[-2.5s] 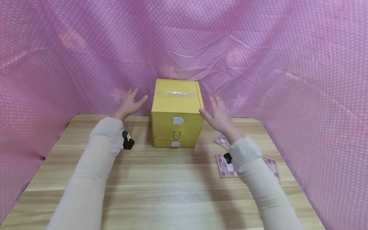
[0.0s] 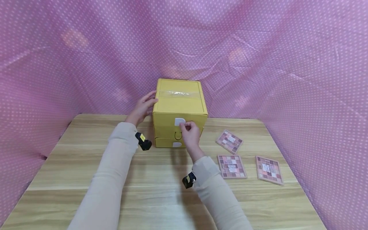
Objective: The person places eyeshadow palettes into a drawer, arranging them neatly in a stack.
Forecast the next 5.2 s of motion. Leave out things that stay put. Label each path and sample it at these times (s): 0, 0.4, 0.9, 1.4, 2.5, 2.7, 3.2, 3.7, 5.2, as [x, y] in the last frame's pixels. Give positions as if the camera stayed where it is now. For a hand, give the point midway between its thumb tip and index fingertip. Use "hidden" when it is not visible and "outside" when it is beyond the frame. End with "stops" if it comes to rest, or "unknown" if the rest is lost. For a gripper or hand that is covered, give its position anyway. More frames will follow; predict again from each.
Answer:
yellow drawer with white tab: [180, 120] [180, 123] [181, 127] [182, 131] [180, 136] [180, 138] stops
right hand: [180, 125] [179, 128] [181, 136] [182, 143] [180, 155] [180, 157] [181, 162] [182, 165] [214, 165]

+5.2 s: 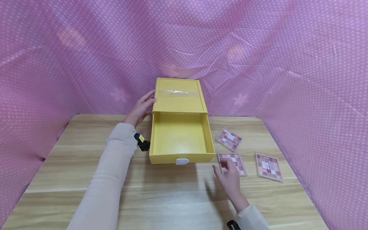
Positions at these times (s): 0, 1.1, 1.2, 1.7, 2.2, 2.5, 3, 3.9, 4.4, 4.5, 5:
pink eyeshadow palette: [232, 164] [230, 164] [230, 164] [231, 165] [230, 165] [230, 163] [232, 155] [235, 136] [235, 124] [234, 123] [218, 119]
right hand: [214, 164] [226, 166] [227, 167] [230, 170] [231, 170] [229, 168] [231, 161] [238, 143] [237, 133] [237, 130] [222, 126]

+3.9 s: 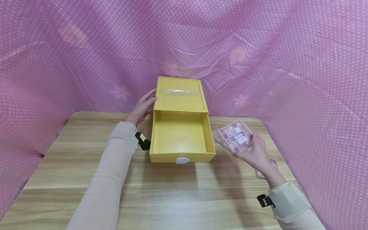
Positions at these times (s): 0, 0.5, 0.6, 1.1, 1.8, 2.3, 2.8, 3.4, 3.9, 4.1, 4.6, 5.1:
pink eyeshadow palette: [237, 137] [237, 125] [236, 124] [221, 120] [193, 126] [182, 132] [176, 136] [171, 141] stops
right hand: [239, 144] [239, 134] [239, 132] [224, 127] [200, 129] [190, 133] [184, 135] [178, 139] [178, 141] [178, 140] [181, 137] [192, 126]

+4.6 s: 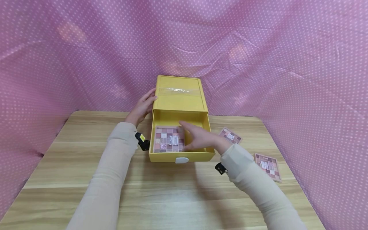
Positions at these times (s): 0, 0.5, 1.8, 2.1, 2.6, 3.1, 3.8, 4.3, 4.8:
pink eyeshadow palette: [230, 137] [230, 137] [230, 137] [230, 137] [230, 137] [223, 133] [224, 134] [224, 135] [225, 137]
right hand: [179, 135] [190, 124] [227, 118] [227, 125] [231, 131] [226, 140] [225, 142] [227, 143] [228, 145]

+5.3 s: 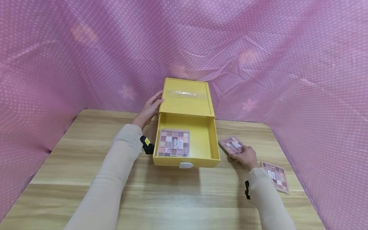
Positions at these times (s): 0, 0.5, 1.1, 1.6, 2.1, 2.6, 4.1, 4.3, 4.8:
pink eyeshadow palette: [232, 147] [230, 142] [231, 133] [235, 123] [235, 109] [219, 106] [183, 135] [181, 137] [177, 138]
right hand: [233, 151] [230, 146] [233, 137] [236, 128] [239, 117] [224, 114] [189, 138] [187, 138] [183, 140]

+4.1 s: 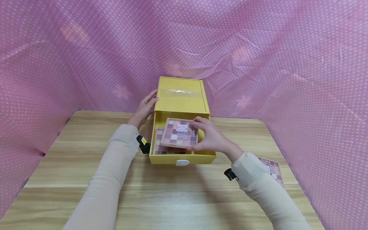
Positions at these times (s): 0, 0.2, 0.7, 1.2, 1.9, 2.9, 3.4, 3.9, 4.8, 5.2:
pink eyeshadow palette: [180, 134] [178, 136] [174, 137] [172, 139] stops
right hand: [187, 136] [184, 137] [180, 139] [178, 141] [177, 139] [207, 122] [238, 125] [259, 139] [272, 165] [269, 173]

